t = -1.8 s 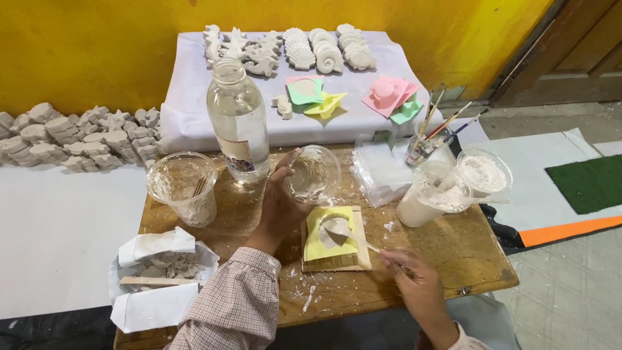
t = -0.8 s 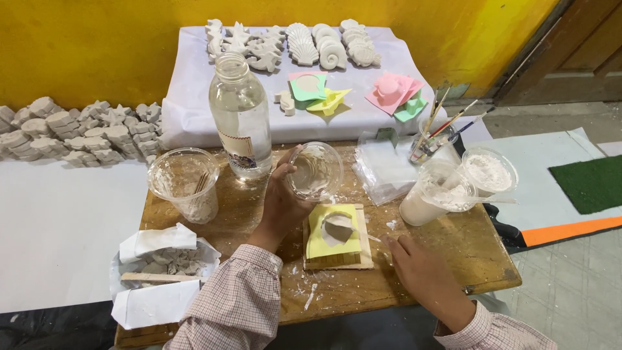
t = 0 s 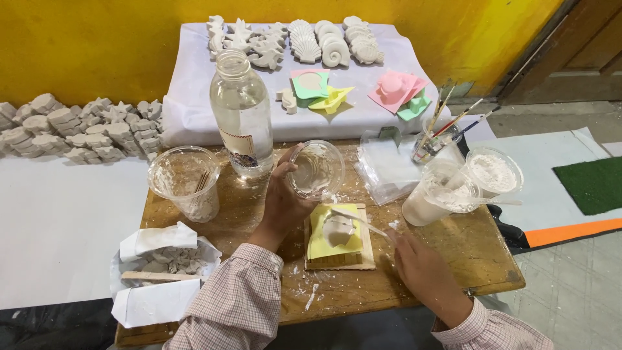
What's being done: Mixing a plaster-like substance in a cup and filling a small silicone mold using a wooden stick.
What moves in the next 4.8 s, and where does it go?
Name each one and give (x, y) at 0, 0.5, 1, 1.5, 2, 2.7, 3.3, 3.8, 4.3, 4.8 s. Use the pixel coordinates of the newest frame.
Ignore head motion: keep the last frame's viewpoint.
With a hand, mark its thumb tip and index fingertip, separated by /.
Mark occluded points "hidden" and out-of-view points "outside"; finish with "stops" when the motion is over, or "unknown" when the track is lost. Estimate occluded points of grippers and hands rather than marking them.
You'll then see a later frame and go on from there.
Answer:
clear plastic mixing cup: (313, 170) (314, 170) (314, 171) (315, 171) (322, 178) (329, 189) stops
plaster-coated spoon: (367, 225) (365, 226) (364, 225) (365, 222) (358, 202) (331, 193) (335, 178) (335, 178) (335, 180) (344, 209)
left hand: (327, 194)/(299, 168) (332, 197)/(300, 168) (329, 194)/(299, 168) (329, 196)/(300, 168) (335, 207)/(310, 171) (335, 206)/(320, 184) stops
right hand: (392, 253)/(387, 230) (394, 253)/(387, 230) (396, 250)/(389, 228) (395, 249)/(387, 227) (389, 229)/(386, 213) (336, 202)/(339, 202) (335, 191)/(341, 198) (338, 187)/(342, 188) (343, 188)/(346, 188) (360, 212)/(349, 206)

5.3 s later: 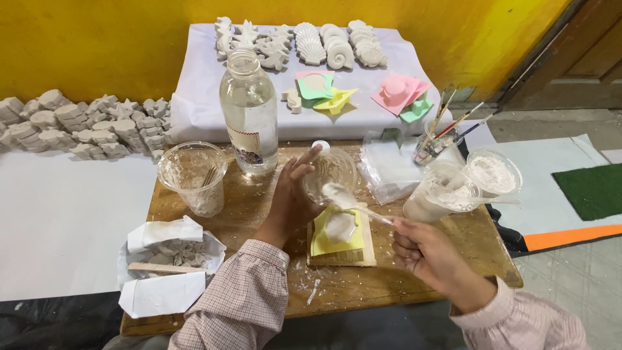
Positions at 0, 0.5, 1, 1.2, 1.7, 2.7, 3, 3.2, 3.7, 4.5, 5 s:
clear plastic mixing cup: (327, 177) (316, 167) (315, 166) (315, 167) (320, 173) (327, 180) (329, 183) stops
plaster-coated spoon: (364, 209) (370, 235) (370, 227) (372, 223) (382, 209) (332, 182) (335, 179) (339, 173) (351, 176) (339, 177) (356, 192)
left hand: (335, 196)/(317, 168) (330, 187)/(303, 158) (328, 187)/(302, 160) (328, 188)/(301, 160) (337, 196)/(308, 164) (334, 198)/(320, 176) stops
right hand: (397, 225)/(404, 233) (399, 252)/(392, 244) (401, 253)/(397, 239) (407, 250)/(402, 237) (411, 237)/(408, 229) (333, 194)/(344, 200) (347, 190)/(352, 194) (353, 178)/(350, 178) (378, 185)/(367, 180) (344, 183)/(343, 184) (372, 196)/(367, 195)

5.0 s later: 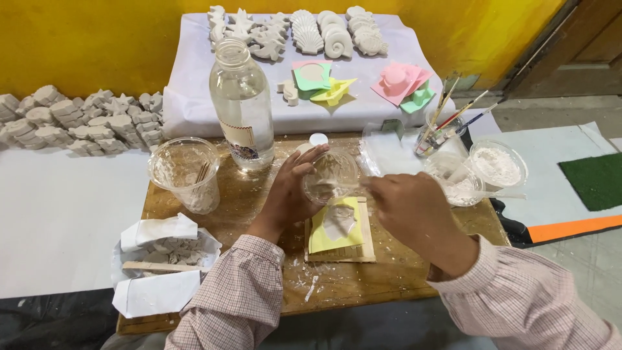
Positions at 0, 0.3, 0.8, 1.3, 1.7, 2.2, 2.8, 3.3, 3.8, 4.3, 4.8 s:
clear plastic mixing cup: (329, 177) (330, 178) (331, 175) (308, 153) (305, 148) (307, 149) (309, 156) (322, 170) (320, 170) (323, 171) (326, 175)
plaster-coated spoon: (355, 187) (338, 172) (353, 195) (374, 222) (375, 219) (371, 222) (373, 222) (339, 178) (323, 163) (335, 169) (323, 176)
left hand: (334, 194)/(318, 173) (335, 196)/(321, 175) (335, 192)/(317, 172) (321, 179)/(287, 149) (318, 174)/(282, 141) (319, 176)/(283, 141) (321, 179)/(288, 154) (330, 186)/(303, 171) (325, 182)/(302, 176) (331, 186)/(301, 178) (332, 187)/(307, 178)
right hand: (371, 190)/(366, 190) (359, 181)/(346, 174) (386, 209)/(372, 202) (411, 242)/(402, 234) (411, 246)/(401, 230) (409, 244)/(396, 228) (409, 246)/(397, 231) (355, 202)/(355, 197) (324, 173)/(327, 178) (346, 178)/(343, 177) (336, 184)/(333, 183)

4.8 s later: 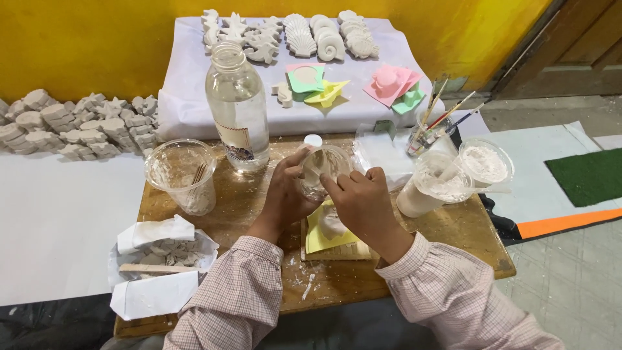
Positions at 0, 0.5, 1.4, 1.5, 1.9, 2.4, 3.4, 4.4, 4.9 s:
clear plastic mixing cup: (324, 174) (326, 175) (327, 176) (326, 177) (326, 174) (306, 158) (303, 155) stops
plaster-coated spoon: (321, 175) (334, 171) (332, 173) (328, 179) (347, 187) (380, 204) (376, 220) (373, 218) (364, 221)
left hand: (330, 186)/(305, 177) (332, 193)/(309, 180) (331, 192)/(309, 180) (330, 191)/(308, 179) (332, 191)/(311, 172) (324, 182)/(276, 143) (319, 179)/(282, 145) stops
right hand: (334, 182)/(330, 181) (340, 183)/(345, 181) (342, 186)/(343, 185) (337, 191)/(338, 190) (370, 195)/(356, 194) (420, 219)/(408, 222) (407, 247)/(399, 235) stops

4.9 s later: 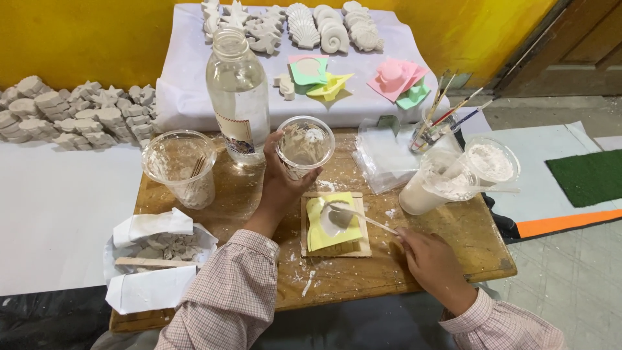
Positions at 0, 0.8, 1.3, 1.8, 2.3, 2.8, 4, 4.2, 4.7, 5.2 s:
clear plastic mixing cup: (304, 148) (311, 148) (304, 140) (297, 135) stops
plaster-coated spoon: (364, 218) (353, 158) (292, 125) (289, 117) stops
square yellow silicone mold: (333, 221) (333, 221) (333, 221) (333, 221) (333, 221) (335, 222) (326, 210) (328, 206) (324, 211) (324, 212)
left hand: (320, 171)/(284, 135) (320, 174)/(285, 133) (316, 171)/(282, 130) (303, 169)/(286, 131) (301, 208)/(298, 210) (316, 234)/(313, 248) (301, 206)/(302, 214) (301, 204)/(302, 211) (290, 187)/(292, 193) (303, 199)/(297, 213)
right hand: (405, 244)/(397, 229) (388, 193)/(381, 189) (362, 179)/(357, 170) (354, 184)/(347, 182) (356, 193)/(347, 190) (356, 195)/(349, 193) (357, 197)/(357, 208) (357, 193)/(356, 201) (358, 191)/(350, 193) (354, 197)/(356, 211)

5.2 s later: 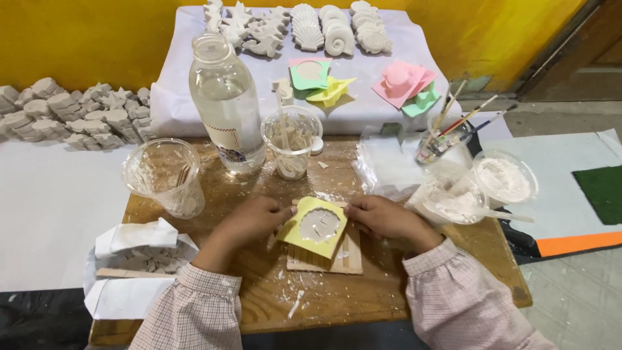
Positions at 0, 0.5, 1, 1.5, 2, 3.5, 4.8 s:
left hand: (291, 213)/(287, 228) (292, 221)/(289, 237) (288, 217)/(287, 232) (289, 218)/(288, 230) (290, 216)/(292, 224) (291, 220)/(291, 230) (289, 229)/(292, 245)
right hand: (348, 212)/(350, 226) (347, 211)/(352, 223) (351, 209)/(353, 221) (353, 211)/(355, 223) (351, 214)/(349, 222) (349, 213)/(348, 222) (353, 204)/(347, 210)

